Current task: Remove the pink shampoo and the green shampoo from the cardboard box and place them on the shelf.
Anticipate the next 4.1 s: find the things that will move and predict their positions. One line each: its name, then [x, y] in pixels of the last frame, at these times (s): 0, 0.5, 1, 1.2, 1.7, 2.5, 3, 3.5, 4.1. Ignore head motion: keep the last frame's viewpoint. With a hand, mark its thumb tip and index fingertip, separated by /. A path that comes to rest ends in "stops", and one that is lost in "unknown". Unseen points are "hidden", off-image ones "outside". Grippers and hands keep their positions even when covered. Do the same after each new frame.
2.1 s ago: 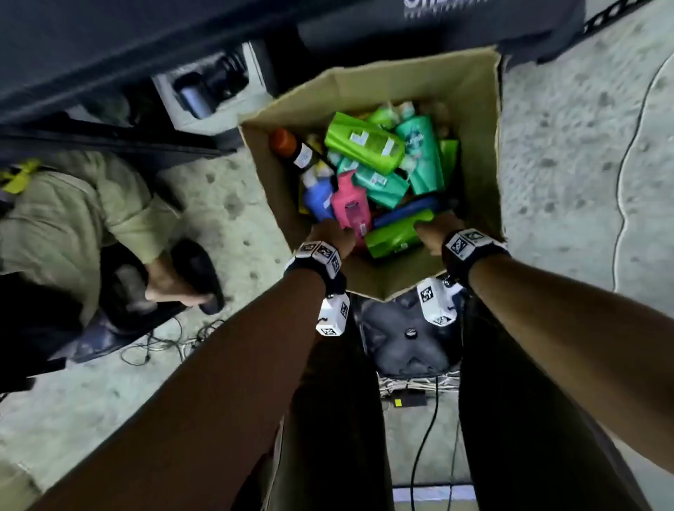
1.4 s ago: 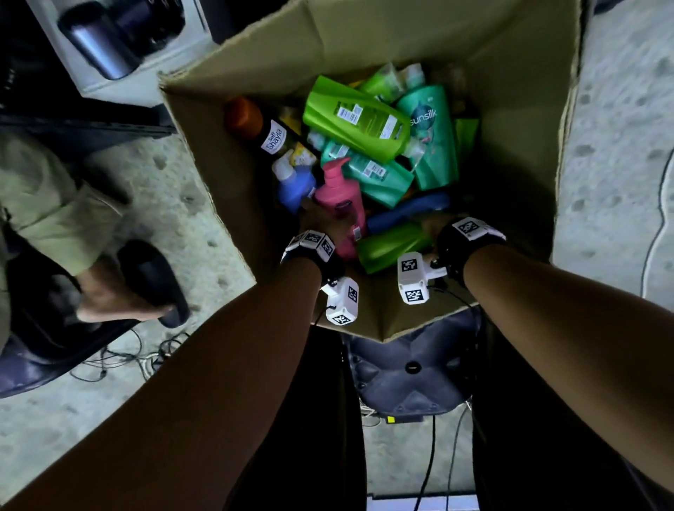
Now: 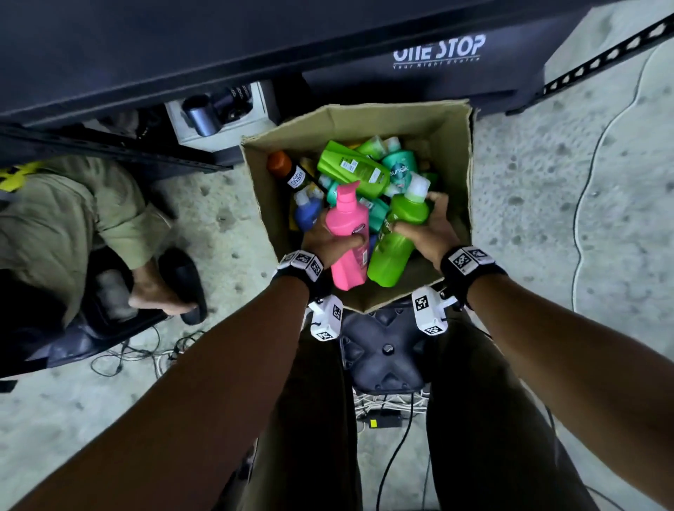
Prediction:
pink pump shampoo bottle: [349, 240] [339, 294] [330, 364] [301, 378] hidden hidden hidden hidden hidden
lime green pump shampoo bottle: [397, 237] [428, 312] [519, 480] outside hidden hidden hidden hidden hidden
left hand: [362, 241]/[345, 219] [359, 292]/[335, 262] [363, 360]/[320, 309] [342, 367]/[274, 303] unknown
right hand: [390, 226]/[417, 201] [419, 236]/[427, 224] [469, 285]/[485, 241] [472, 289]/[482, 218] unknown

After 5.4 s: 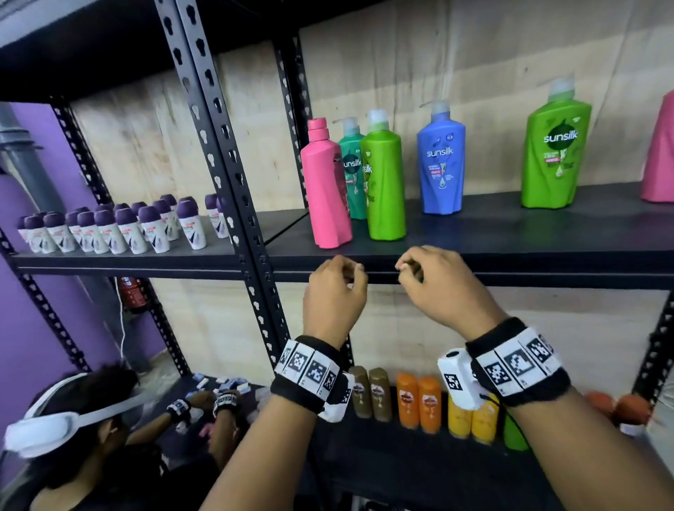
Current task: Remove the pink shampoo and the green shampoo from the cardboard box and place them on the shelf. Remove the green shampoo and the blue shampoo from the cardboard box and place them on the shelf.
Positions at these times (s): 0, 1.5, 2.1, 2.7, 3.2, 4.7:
left hand: [359, 265]/[359, 270] outside outside outside outside outside
right hand: [406, 269]/[402, 273] outside outside outside outside outside

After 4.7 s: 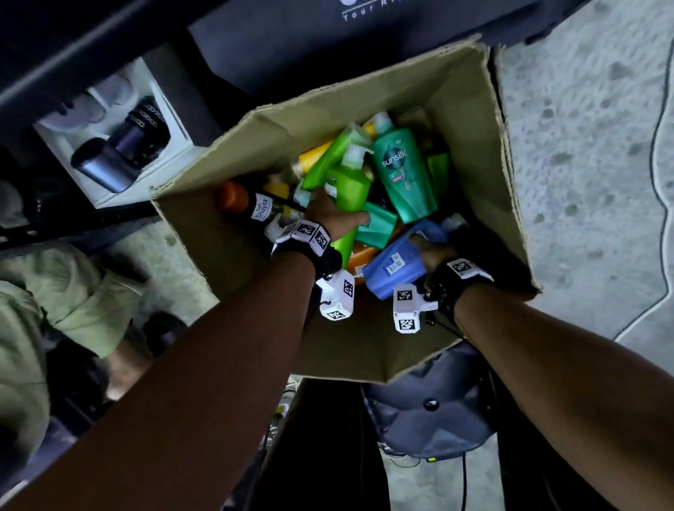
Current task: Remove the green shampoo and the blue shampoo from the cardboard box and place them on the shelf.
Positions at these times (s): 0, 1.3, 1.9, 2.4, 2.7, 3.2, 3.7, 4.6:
lime green pump shampoo bottle: [344, 205] [332, 459] outside hidden hidden hidden hidden hidden
blue pump shampoo bottle: [401, 261] [460, 375] outside hidden hidden hidden hidden hidden
left hand: [365, 214]/[325, 193] [365, 436]/[330, 396] outside unknown
right hand: [417, 242]/[421, 250] [440, 353]/[450, 304] outside unknown

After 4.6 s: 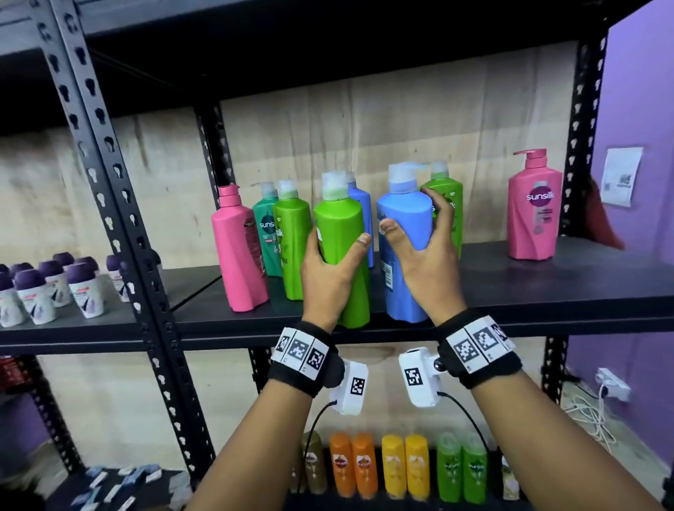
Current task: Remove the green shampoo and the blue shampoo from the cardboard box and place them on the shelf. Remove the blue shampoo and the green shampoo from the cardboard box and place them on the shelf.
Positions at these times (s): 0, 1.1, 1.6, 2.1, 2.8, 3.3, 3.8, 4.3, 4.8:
lime green pump shampoo bottle: [342, 256] [347, 238] [347, 237] [347, 234] [347, 234] [347, 234] hidden hidden hidden
blue pump shampoo bottle: [406, 250] [389, 232] [390, 231] [391, 233] [391, 233] hidden hidden hidden hidden
left hand: [364, 235]/[344, 227] [369, 222]/[338, 218] [364, 248]/[333, 232] [363, 286]/[363, 288] [384, 468]/[377, 484] outside outside outside outside
right hand: [389, 220]/[424, 193] [379, 208]/[403, 187] [387, 231]/[408, 200] [401, 286]/[393, 282] [424, 490]/[427, 496] outside outside outside outside

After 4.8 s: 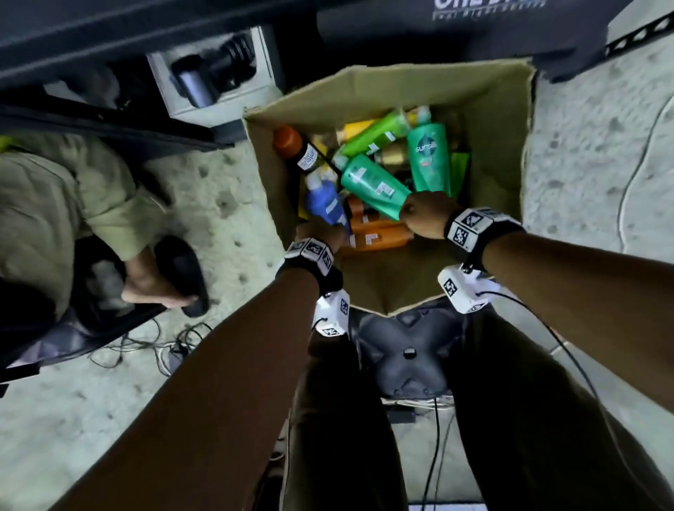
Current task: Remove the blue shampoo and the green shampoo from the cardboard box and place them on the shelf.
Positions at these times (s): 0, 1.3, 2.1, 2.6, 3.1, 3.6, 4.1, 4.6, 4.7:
blue pump shampoo bottle: [326, 204] [342, 207] [346, 246] [354, 303] [399, 416] hidden hidden hidden hidden
teal green pump shampoo bottle: [375, 186] [399, 209] [436, 242] [489, 306] [616, 442] hidden hidden hidden hidden
left hand: [338, 226]/[330, 230] [357, 211]/[324, 203] [374, 235]/[329, 208] [388, 291]/[329, 253] [469, 400]/[354, 308] unknown
right hand: [401, 211]/[409, 214] [383, 221]/[405, 192] [410, 240]/[447, 220] [453, 300]/[500, 275] [564, 446]/[646, 363] unknown

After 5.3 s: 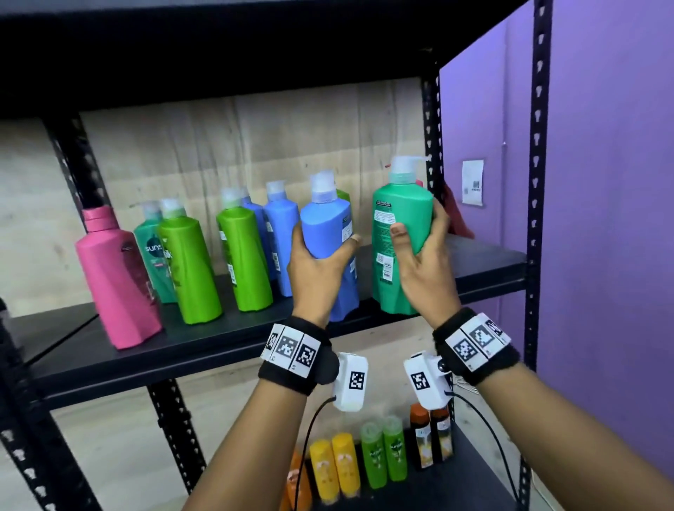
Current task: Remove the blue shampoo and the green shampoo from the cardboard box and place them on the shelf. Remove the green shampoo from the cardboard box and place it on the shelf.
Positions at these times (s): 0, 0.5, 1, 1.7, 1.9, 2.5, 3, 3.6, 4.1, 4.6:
blue pump shampoo bottle: [330, 254] [328, 245] [329, 239] [330, 237] [330, 237] [329, 238] [329, 238] hidden hidden hidden
teal green pump shampoo bottle: [401, 244] [382, 237] [374, 232] [372, 230] [370, 230] [370, 230] [370, 230] hidden hidden hidden
left hand: [356, 238]/[325, 222] [349, 224]/[325, 220] [351, 222]/[321, 218] [347, 240]/[308, 222] [343, 255]/[308, 232] [355, 332]/[352, 340] [357, 448]/[351, 457] outside outside outside
right hand: [398, 223]/[426, 198] [375, 216]/[399, 192] [364, 219]/[385, 200] [363, 234]/[388, 198] [370, 245]/[386, 213] [391, 331]/[390, 327] [399, 442]/[402, 449] outside outside outside

